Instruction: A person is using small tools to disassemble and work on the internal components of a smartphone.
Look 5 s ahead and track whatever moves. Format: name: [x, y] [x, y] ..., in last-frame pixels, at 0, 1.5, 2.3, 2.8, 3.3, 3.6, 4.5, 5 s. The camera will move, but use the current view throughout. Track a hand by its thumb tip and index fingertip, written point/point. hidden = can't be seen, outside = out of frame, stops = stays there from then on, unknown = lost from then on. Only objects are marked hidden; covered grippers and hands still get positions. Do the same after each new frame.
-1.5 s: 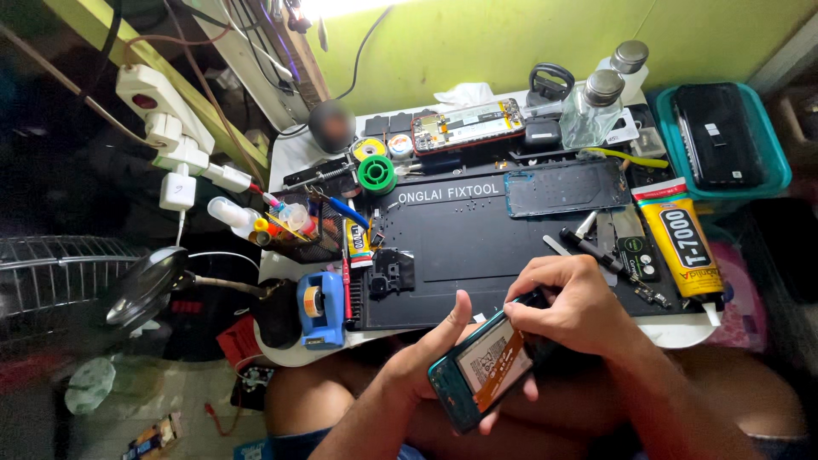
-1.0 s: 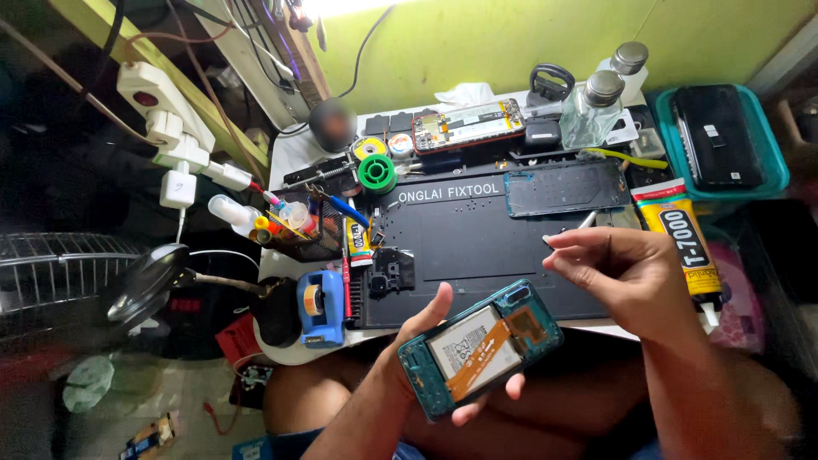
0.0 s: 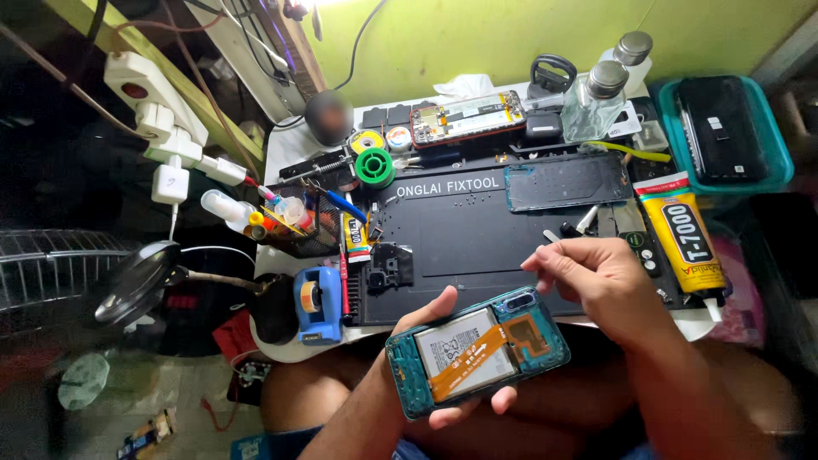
teal smartphone with exposed battery: [477, 351] [454, 320] [453, 354] [465, 361] [466, 362] [466, 363] [478, 367] [477, 367]
left hand: [454, 288]/[538, 338] [434, 277]/[506, 291] [434, 331]/[490, 263] [456, 350]/[494, 272] [456, 348]/[502, 275] [456, 348]/[502, 275] [475, 346]/[510, 284] [474, 346]/[514, 286]
right hand: [541, 253]/[524, 270] [527, 269]/[534, 307] [525, 303]/[501, 302] [503, 282]/[512, 316] [516, 292]/[517, 319] [533, 303]/[511, 313] [503, 304]/[513, 316] [503, 308]/[516, 316]

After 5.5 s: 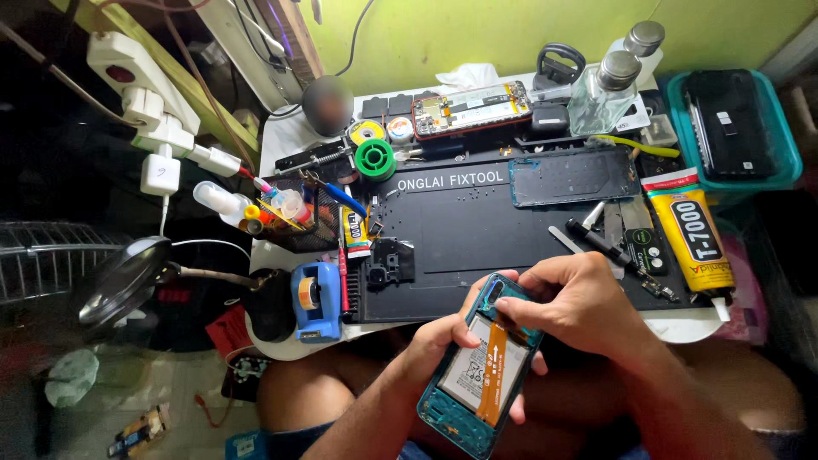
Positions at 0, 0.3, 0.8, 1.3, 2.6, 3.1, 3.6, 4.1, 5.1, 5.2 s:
thin metal pry tool: hidden hidden hidden [578, 250] [516, 325] [522, 330] [532, 330] stops
left hand: [478, 344]/[523, 283] [478, 343]/[521, 283] [479, 343]/[519, 279] [475, 335]/[512, 273] [469, 288]/[512, 274] [482, 295]/[542, 341] [478, 296]/[544, 343] [480, 294]/[546, 336] stops
right hand: [501, 304]/[522, 312] [501, 301]/[527, 315] [508, 298]/[534, 319] [547, 255]/[536, 239] [509, 310]/[486, 316] [508, 305]/[496, 325] [501, 317]/[491, 323] [502, 314]/[496, 323] stops

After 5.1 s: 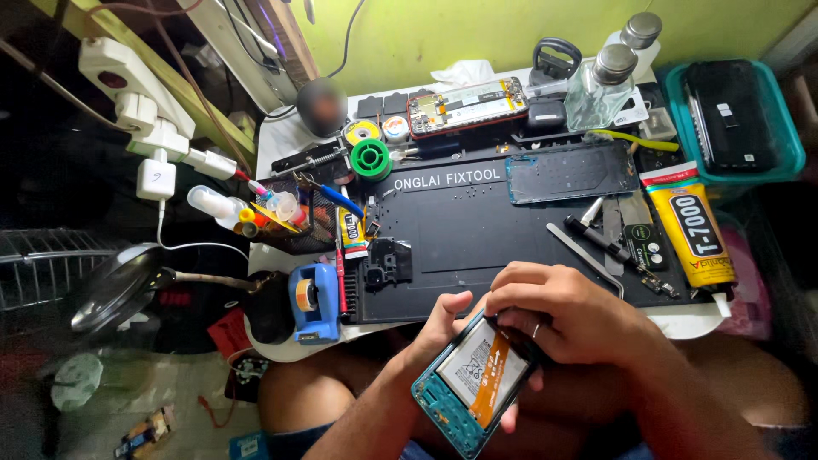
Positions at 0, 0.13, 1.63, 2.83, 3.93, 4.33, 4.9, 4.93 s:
teal smartphone with exposed battery: [478, 374] [480, 376] [494, 372] [496, 385] [493, 371] [487, 370] [477, 325] [476, 324]
thin metal pry tool: [536, 331] [533, 331] [501, 349] [503, 356] [541, 348] [585, 308] [647, 250] [649, 248]
left hand: [476, 294]/[541, 336] [483, 295]/[544, 332] [457, 290]/[503, 279] [461, 290]/[536, 308] [460, 286]/[508, 280] [473, 290]/[511, 272] [433, 266]/[462, 252] [430, 265]/[457, 251]
right hand: [502, 312]/[488, 314] [502, 311]/[493, 317] [493, 327]/[482, 298] [505, 345]/[476, 303] [513, 333]/[498, 302] [541, 303]/[514, 305] [591, 246]/[578, 231] [601, 238]/[584, 221]

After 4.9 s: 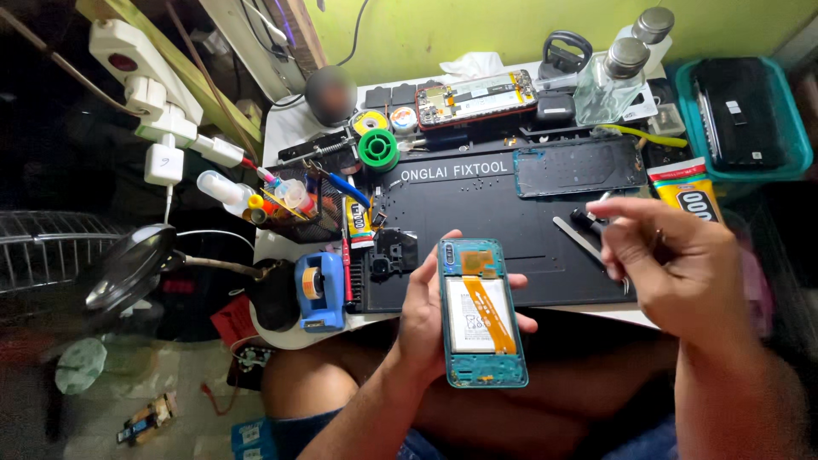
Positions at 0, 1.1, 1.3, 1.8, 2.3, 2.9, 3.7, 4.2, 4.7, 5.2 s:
teal smartphone with exposed battery: [482, 313] [444, 303] [441, 301] [437, 301] [440, 304] [444, 306] [442, 303] [439, 301] [437, 299] [435, 306]
thin metal pry tool: [658, 239] [531, 292] [529, 293] [525, 295] hidden hidden hidden hidden hidden hidden
left hand: [438, 253]/[464, 241] [393, 264]/[402, 237] [385, 271]/[394, 234] [385, 273]/[390, 235] [378, 270]/[430, 234] [398, 273]/[397, 230] [387, 263]/[438, 231] [397, 268]/[395, 235] [399, 271]/[391, 238] [409, 285]/[393, 245]
right hand: [609, 228]/[594, 211] [509, 332]/[512, 327] [505, 313]/[501, 320] [501, 335]/[485, 333] [507, 342]/[488, 334] [503, 348]/[491, 336] [502, 334]/[493, 324] [539, 328]/[524, 324] [522, 338]/[527, 321] [475, 342]/[502, 328]

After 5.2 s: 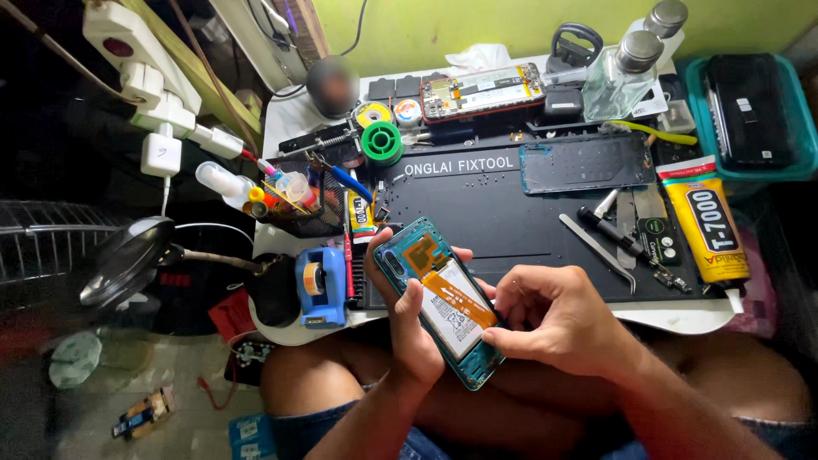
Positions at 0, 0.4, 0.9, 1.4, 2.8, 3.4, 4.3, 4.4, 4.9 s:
thin metal pry tool: hidden [528, 286] [533, 287] [533, 289] hidden hidden hidden hidden [554, 329]
left hand: [415, 281]/[398, 239] [419, 284]/[394, 241] [419, 286]/[394, 240] [417, 284]/[394, 241] [401, 269]/[400, 227] [392, 267]/[389, 228] stops
right hand: [481, 339]/[508, 325] [483, 334]/[501, 319] [489, 328]/[505, 318] [485, 330]/[503, 316] [501, 324]/[503, 316] [497, 329]/[489, 317] [494, 328]/[492, 309] [493, 328]/[490, 317] [488, 327]/[496, 328]

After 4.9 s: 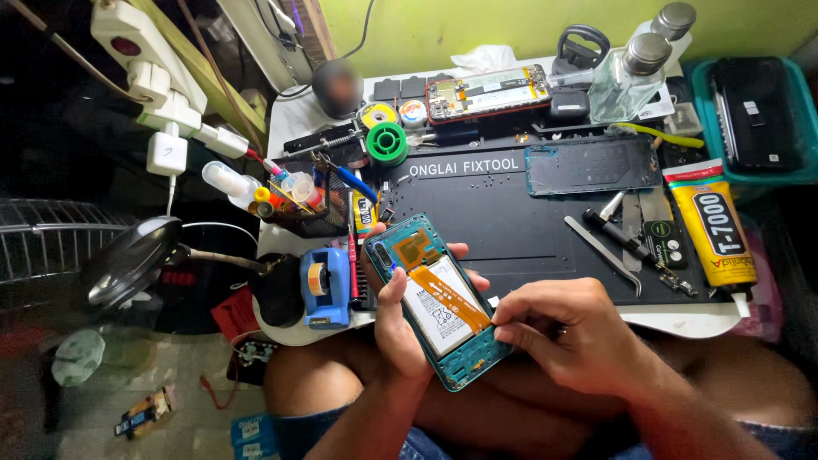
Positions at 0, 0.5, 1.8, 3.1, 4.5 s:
thin metal pry tool: [560, 332] [559, 329] [531, 339] [588, 277] [577, 288]
right hand: [494, 330]/[502, 331] [493, 329]/[505, 336] [517, 330]/[504, 291] [526, 316]/[529, 290] [528, 318]/[515, 296]

